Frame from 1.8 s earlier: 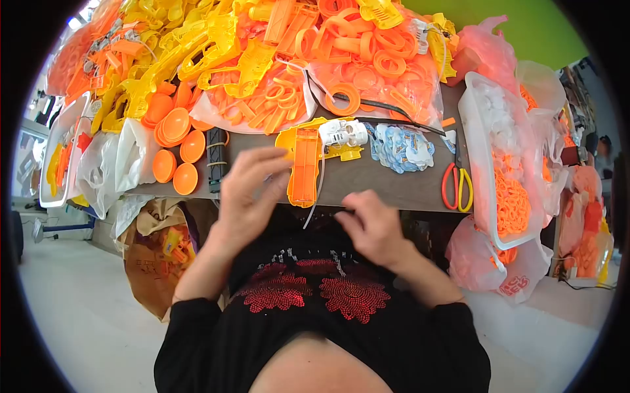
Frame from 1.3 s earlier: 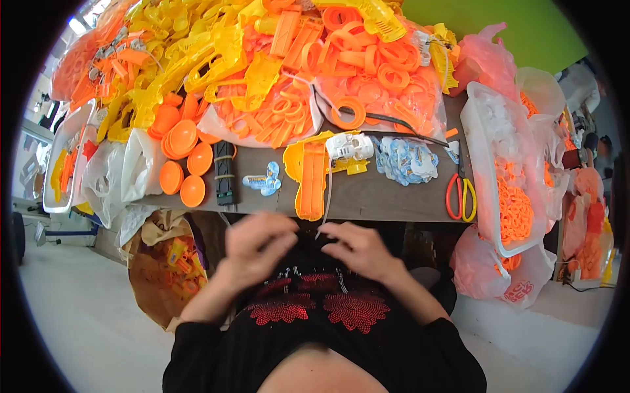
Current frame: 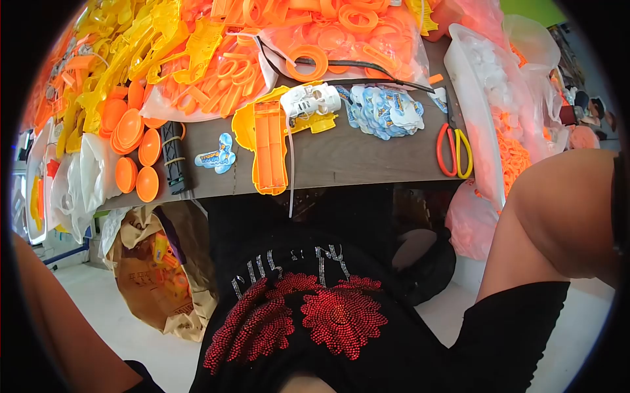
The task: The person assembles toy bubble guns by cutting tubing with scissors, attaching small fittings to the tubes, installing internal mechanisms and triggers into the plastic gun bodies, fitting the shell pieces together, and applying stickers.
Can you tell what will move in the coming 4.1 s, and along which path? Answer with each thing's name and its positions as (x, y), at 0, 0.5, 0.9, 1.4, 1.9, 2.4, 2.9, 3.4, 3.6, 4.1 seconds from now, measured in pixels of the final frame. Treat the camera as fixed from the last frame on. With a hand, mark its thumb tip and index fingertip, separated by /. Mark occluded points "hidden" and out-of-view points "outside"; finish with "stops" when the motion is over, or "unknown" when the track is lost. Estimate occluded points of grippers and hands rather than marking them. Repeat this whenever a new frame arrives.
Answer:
red and yellow scissors: (454, 143) (454, 143) (454, 143) (454, 143) (454, 143) (449, 134) (414, 230) (352, 255) (351, 254) (377, 258)
clear plastic tube: (292, 177) (292, 177) (292, 177) (304, 174) (303, 176) (299, 182) (299, 181) (302, 176) (304, 175) (302, 167)
left hand: (116, 195)/(125, 142) (117, 247)/(119, 211) (104, 269)/(101, 241) (142, 258)/(142, 233) (302, 205)/(323, 207) (309, 228)/(320, 212) (312, 236)/(319, 210) (317, 235)/(327, 212) (316, 235)/(327, 214) (317, 257)/(329, 227)
right hand: (454, 138)/(452, 118) (440, 144)/(436, 114) (310, 224)/(304, 209) (302, 221)/(299, 226) (321, 226)/(319, 228) (456, 143)/(462, 126) (406, 230)/(422, 184) (339, 281)/(335, 240) (340, 274)/(333, 240) (354, 251)/(359, 224)

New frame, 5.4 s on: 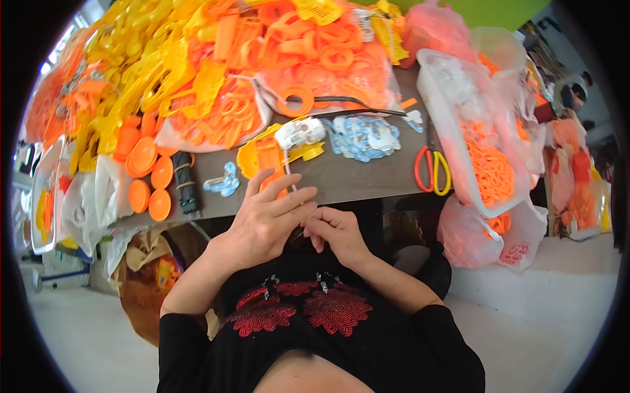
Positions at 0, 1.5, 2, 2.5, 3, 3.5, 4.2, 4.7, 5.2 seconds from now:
clear plastic tube: (290, 179) (330, 153) (319, 163) (313, 170) (310, 171) (306, 169) (297, 181) (334, 159) (328, 165)
translucent round cap fitting: hidden hidden (332, 157) (327, 165) (322, 167) (313, 166) (311, 180) (307, 153) (305, 156)
left hand: (293, 219)/(308, 206) (324, 158)/(322, 152) (308, 167)/(309, 164) (306, 176)/(306, 173) (303, 178)/(304, 175) (300, 172)/(301, 169) (312, 190)/(310, 164) (307, 164)/(305, 141) (302, 169)/(305, 142)
right hand: (308, 220)/(302, 223) (478, 63)/(474, 64) (337, 155)/(326, 143) (332, 164)/(317, 146) (325, 164)/(313, 150) (319, 161)/(311, 150) (318, 179)/(318, 172) (359, 159)/(356, 159) (316, 146)/(311, 153)

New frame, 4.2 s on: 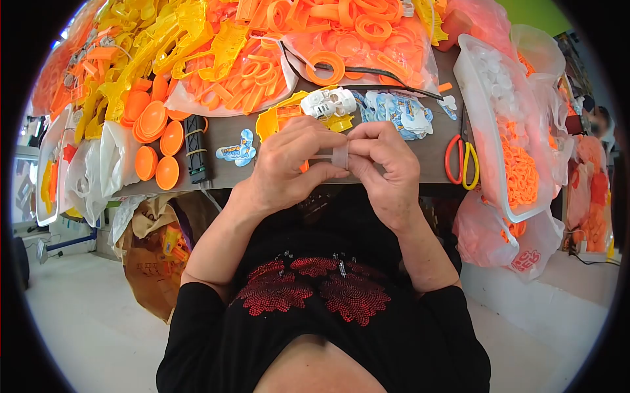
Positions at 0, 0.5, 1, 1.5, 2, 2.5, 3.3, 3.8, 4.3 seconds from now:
clear plastic tube: (323, 157) (365, 137) (358, 142) (359, 135) (363, 139) (369, 149) (356, 143) (345, 144) (342, 147)
translucent round cap fitting: (341, 157) (337, 127) (334, 129) (334, 129) (337, 132) (340, 136) (344, 124) (337, 121) (335, 126)
left hand: (339, 169)/(341, 139) (335, 139)/(337, 113) (329, 144)/(336, 113) (334, 146)/(335, 115) (335, 146)/(336, 120) (336, 146)/(344, 120) (336, 126)/(346, 115) (333, 122)/(345, 112) (331, 122)/(342, 113)
right hand: (348, 157)/(349, 149) (393, 140)/(390, 140) (348, 119)/(340, 127) (348, 130)/(347, 127) (358, 138)/(355, 137) (349, 127)/(346, 133) (359, 128)/(353, 119) (355, 138)/(344, 122) (353, 141)/(341, 121)

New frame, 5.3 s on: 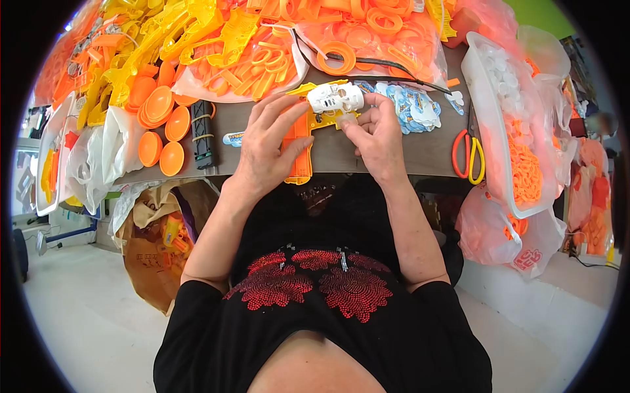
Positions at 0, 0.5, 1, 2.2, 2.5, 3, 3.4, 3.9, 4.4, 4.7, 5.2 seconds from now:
yellow gun body with orange and white mechanism: (302, 128) (318, 120) (319, 116) (297, 111) (297, 111) (299, 127) (301, 126) (301, 125) (301, 121) (300, 118) (292, 119)
orange ring trigger: hidden hidden hidden (352, 173) (323, 169) (320, 127) (321, 125) (321, 132) (320, 129) stops
left hand: (306, 140)/(307, 105) (309, 135)/(311, 105) (316, 135)/(315, 108) (337, 179)/(342, 168) (305, 174)/(307, 145) (305, 151)/(305, 105) (305, 151)/(309, 103) (309, 140)/(318, 114) (312, 140)/(319, 114) (310, 140)/(317, 111) (207, 144)/(185, 119)
right hand: (342, 120)/(364, 99) (401, 140)/(412, 117) (506, 135)/(506, 132) (366, 182)/(357, 175) (334, 182)/(328, 177) (331, 143)/(334, 137) (331, 139)/(336, 132) (330, 140)/(333, 131) (336, 140)/(334, 132) (338, 138)/(332, 130) (305, 182)/(301, 143)

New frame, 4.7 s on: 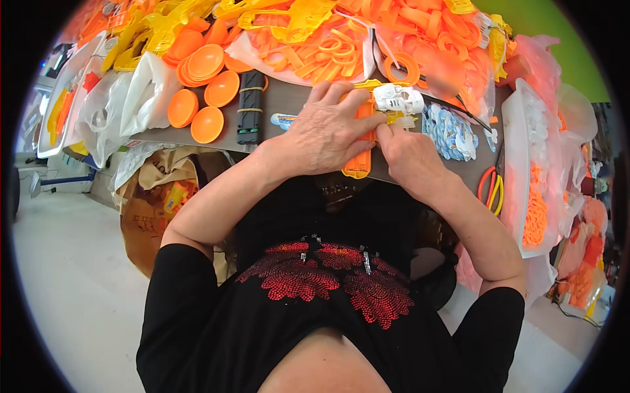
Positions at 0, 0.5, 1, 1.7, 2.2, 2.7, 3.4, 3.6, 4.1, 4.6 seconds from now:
black battery pack with rubber bands: (250, 108) (250, 108) (251, 81) (347, 48) (333, 53) (280, 40) (249, 94) (249, 93) (254, 91) (244, 105)
left hand: (369, 144)/(384, 119) (258, 120)/(237, 86) (251, 102)/(270, 77) (374, 68)/(365, 59) (367, 79)/(359, 65) (315, 43)/(316, 31) (245, 103)/(236, 92) (242, 102)/(237, 90) (258, 114)/(256, 103) (334, 176)/(337, 162)
right hand: (390, 148)/(388, 139) (355, 185)/(366, 146) (344, 180)/(351, 145) (345, 181)/(352, 145) (346, 178)/(358, 143) (344, 178)/(359, 143) (454, 32)/(459, 28) (453, 35)/(458, 33) (499, 32)/(505, 30) (476, 28)/(480, 28)

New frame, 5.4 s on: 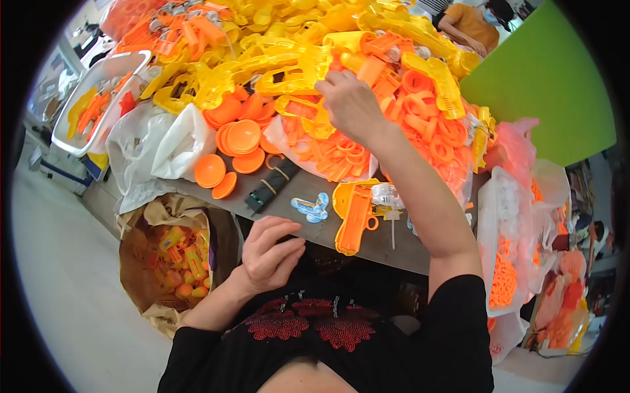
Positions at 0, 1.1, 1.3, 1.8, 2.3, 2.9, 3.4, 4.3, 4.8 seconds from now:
yellow gun body with orange and white mechanism: (358, 208) (358, 208) (358, 208) (358, 208) (350, 236) (348, 236) (349, 245) (385, 248) (389, 274)
yellow gun shell half: (300, 71) (305, 220) (355, 202) (374, 198) (371, 199) (373, 199) (373, 204) (374, 268) (382, 281)
left hand: (299, 248)/(301, 240) (332, 253)/(345, 202) (369, 224)/(373, 178) (381, 219)/(395, 183) (376, 219)/(389, 181) (376, 218)/(388, 184) (375, 226)/(387, 189) (371, 296)/(383, 249) (363, 284)/(391, 245)
right hand: (323, 99)/(324, 97) (323, 274)/(326, 268) (368, 273)/(375, 264) (405, 247)/(408, 241) (402, 234)/(408, 220) (396, 222)/(405, 210) (397, 218)/(403, 205) (396, 287)/(429, 237) (386, 296)/(419, 252)

